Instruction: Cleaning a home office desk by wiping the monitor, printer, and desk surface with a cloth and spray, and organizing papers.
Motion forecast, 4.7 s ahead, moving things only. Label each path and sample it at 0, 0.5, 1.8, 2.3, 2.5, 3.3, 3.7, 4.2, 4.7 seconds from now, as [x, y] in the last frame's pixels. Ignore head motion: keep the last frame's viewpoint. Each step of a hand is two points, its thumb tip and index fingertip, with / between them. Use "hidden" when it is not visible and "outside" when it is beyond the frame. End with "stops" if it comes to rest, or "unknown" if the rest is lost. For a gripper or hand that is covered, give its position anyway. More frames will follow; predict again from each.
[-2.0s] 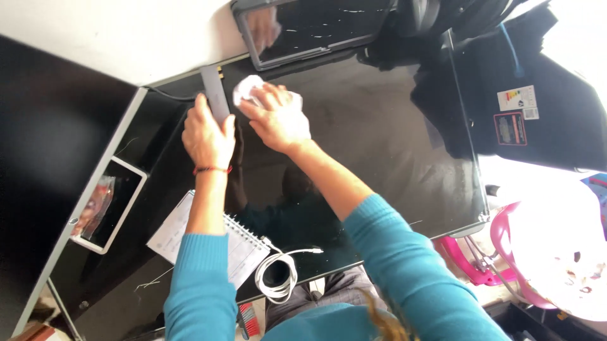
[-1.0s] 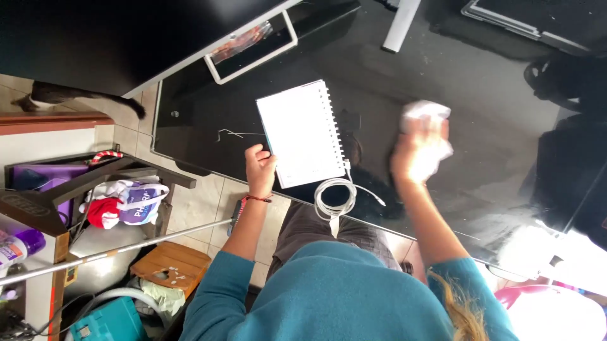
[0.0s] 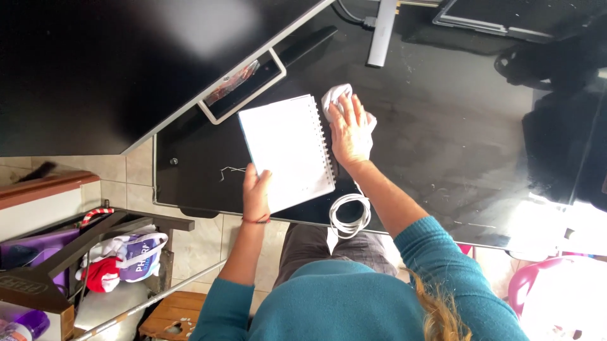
white cleaning cloth: [343, 106] [299, 90] [426, 234] [459, 215] [472, 221] [560, 226] [515, 200] [432, 185] [427, 187]
spiral notebook: [287, 153] [227, 195] [469, 140] [523, 128] [542, 124] [546, 139] stops
coiled white cable: [350, 214] [350, 214] [350, 214] [350, 214] [350, 214] [350, 214] [353, 207] [343, 216] [326, 211]
left hand: [273, 169]/[267, 159] [205, 219]/[204, 200] [422, 138]/[422, 124] [485, 120]/[481, 116] [512, 121]/[503, 114] [482, 154]/[482, 145] [364, 218]/[372, 190] [343, 209]/[362, 200] [337, 199]/[341, 196]
right hand: [332, 124]/[329, 105] [287, 110]/[285, 83] [421, 183]/[417, 172] [460, 197]/[452, 184] [470, 207]/[462, 193] [561, 223]/[580, 215] [489, 205]/[510, 192] [410, 189]/[425, 175] [407, 188]/[422, 176]

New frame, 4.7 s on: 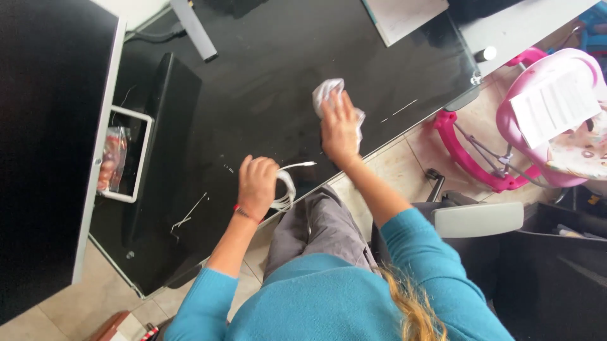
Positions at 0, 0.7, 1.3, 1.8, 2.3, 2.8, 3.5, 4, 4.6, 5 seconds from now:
white cleaning cloth: [335, 104] [459, 56] [411, 70] [316, 156] [463, 51] [320, 10] [337, 61] [325, 137] [375, 70] [199, 142]
coiled white cable: [281, 189] [314, 187] [345, 140] [338, 111] [350, 82] [325, 87] [315, 83] [321, 83] [267, 169] [150, 284]
left hand: [274, 173]/[276, 167] [277, 190]/[282, 183] [294, 160]/[299, 155] [285, 147]/[290, 138] [295, 130]/[301, 122] [276, 136]/[281, 128] [273, 136]/[277, 129] [274, 138]/[280, 129] [248, 187]/[255, 180] [182, 268]/[183, 260]
right hand: [323, 118]/[321, 99] [435, 71]/[451, 49] [397, 96]/[401, 69] [292, 175]/[286, 164] [442, 69]/[462, 43] [305, 28]/outside [325, 80]/[324, 56] [300, 161]/[292, 160] [355, 82]/[368, 59] [197, 159]/[174, 141]

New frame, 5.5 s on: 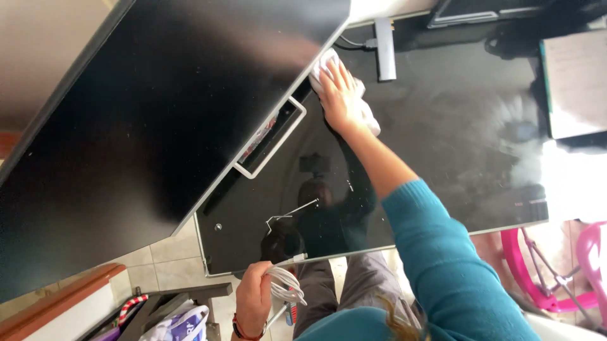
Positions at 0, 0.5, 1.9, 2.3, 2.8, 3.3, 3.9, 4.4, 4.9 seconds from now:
white cleaning cloth: [338, 83] [360, 175] [254, 208] [323, 250] [377, 199] [450, 200] [247, 238] [302, 120] [277, 139]
coiled white cable: [285, 284] [314, 254] [256, 326] [264, 325] [288, 318] [290, 318] [255, 333] [240, 338] [248, 337]
left hand: [267, 273]/[269, 264] [293, 245]/[297, 236] [237, 321]/[238, 308] [244, 315]/[249, 306] [269, 304]/[274, 296] [271, 304]/[276, 296] [235, 323]/[238, 314] [221, 334]/[222, 322] [231, 332]/[229, 323]
right hand: [323, 94]/[319, 69] [355, 190]/[342, 176] [249, 223]/[230, 208] [343, 248]/[337, 234] [370, 213]/[370, 186] [433, 216]/[442, 189] [258, 254]/[238, 238] [291, 130]/[290, 112] [275, 149]/[263, 135]

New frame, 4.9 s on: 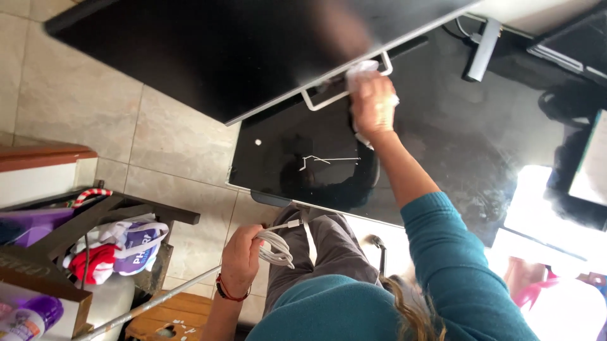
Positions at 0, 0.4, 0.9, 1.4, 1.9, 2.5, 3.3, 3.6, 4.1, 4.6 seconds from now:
white cleaning cloth: [366, 83] [334, 96] [291, 141] [253, 132] [465, 184] [358, 171] [336, 134] [337, 208] [429, 230] [500, 238]
coiled white cable: [274, 247] [280, 259] [266, 284] [252, 274] [259, 254] [254, 223] [273, 204] [318, 166] [416, 80] [421, 58]
left hand: [259, 237]/[260, 229] [261, 251]/[264, 240] [250, 277]/[249, 268] [236, 267]/[239, 258] [246, 240]/[251, 232] [245, 207]/[247, 200] [262, 190]/[263, 180] [312, 148]/[312, 141] [410, 66]/[411, 56] [417, 53]/[423, 29]
right hand: [357, 92]/[356, 73] [324, 116]/[325, 91] [288, 160]/[280, 143] [257, 156]/[235, 139] [451, 176]/[473, 169] [344, 190]/[349, 176] [307, 156]/[315, 122] [316, 215]/[310, 209] [424, 237]/[437, 221] [523, 236]/[506, 218]

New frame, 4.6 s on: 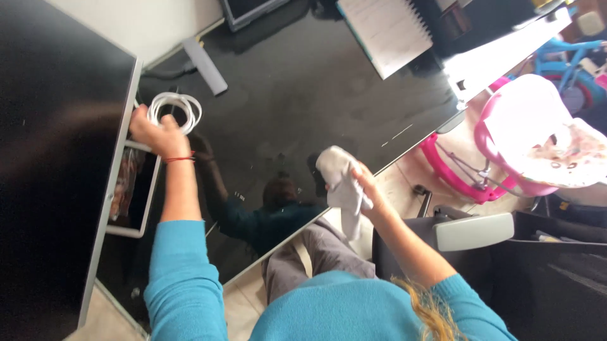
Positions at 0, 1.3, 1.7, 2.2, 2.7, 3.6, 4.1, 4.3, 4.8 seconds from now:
white cleaning cloth: [342, 182] outside [256, 318] outside [217, 308] outside outside [2, 31] outside
left hand: [163, 117]/[141, 104] outside [204, 324]/[216, 328] outside [224, 313]/[201, 283] outside outside outside outside
right hand: [349, 168]/[337, 160] outside/[262, 316] [279, 310]/[280, 315] [249, 335]/[261, 304] [219, 322]/[223, 301] outside outside [32, 47]/outside outside

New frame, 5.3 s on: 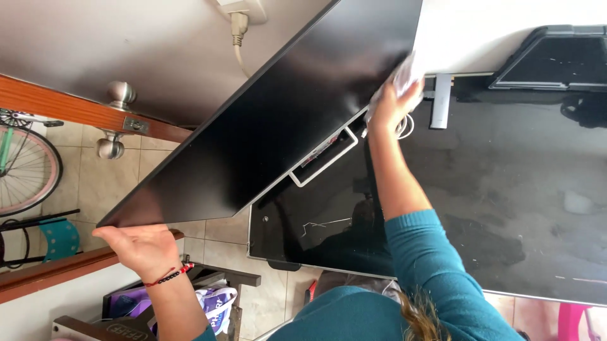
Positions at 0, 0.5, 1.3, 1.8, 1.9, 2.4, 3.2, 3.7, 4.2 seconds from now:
white cleaning cloth: [398, 83] [354, 93] [356, 128] [254, 204] [283, 178] [221, 214] [221, 202] [283, 182] [371, 242]
left hand: [97, 234]/[125, 188] [91, 236]/[121, 193] [111, 223]/[136, 189] [124, 222]/[143, 191] [123, 221]/[145, 191] [132, 216]/[158, 184] [153, 209]/[174, 185] [149, 210]/[166, 185] [156, 233]/[178, 214]
right hand: [392, 78]/[420, 73] [338, 107]/[369, 86] [358, 111]/[388, 107] [253, 204]/[267, 197] [286, 175]/[299, 170] [228, 207]/[237, 207] [214, 207]/[228, 206] [280, 175]/[302, 173] [370, 250]/[379, 252]

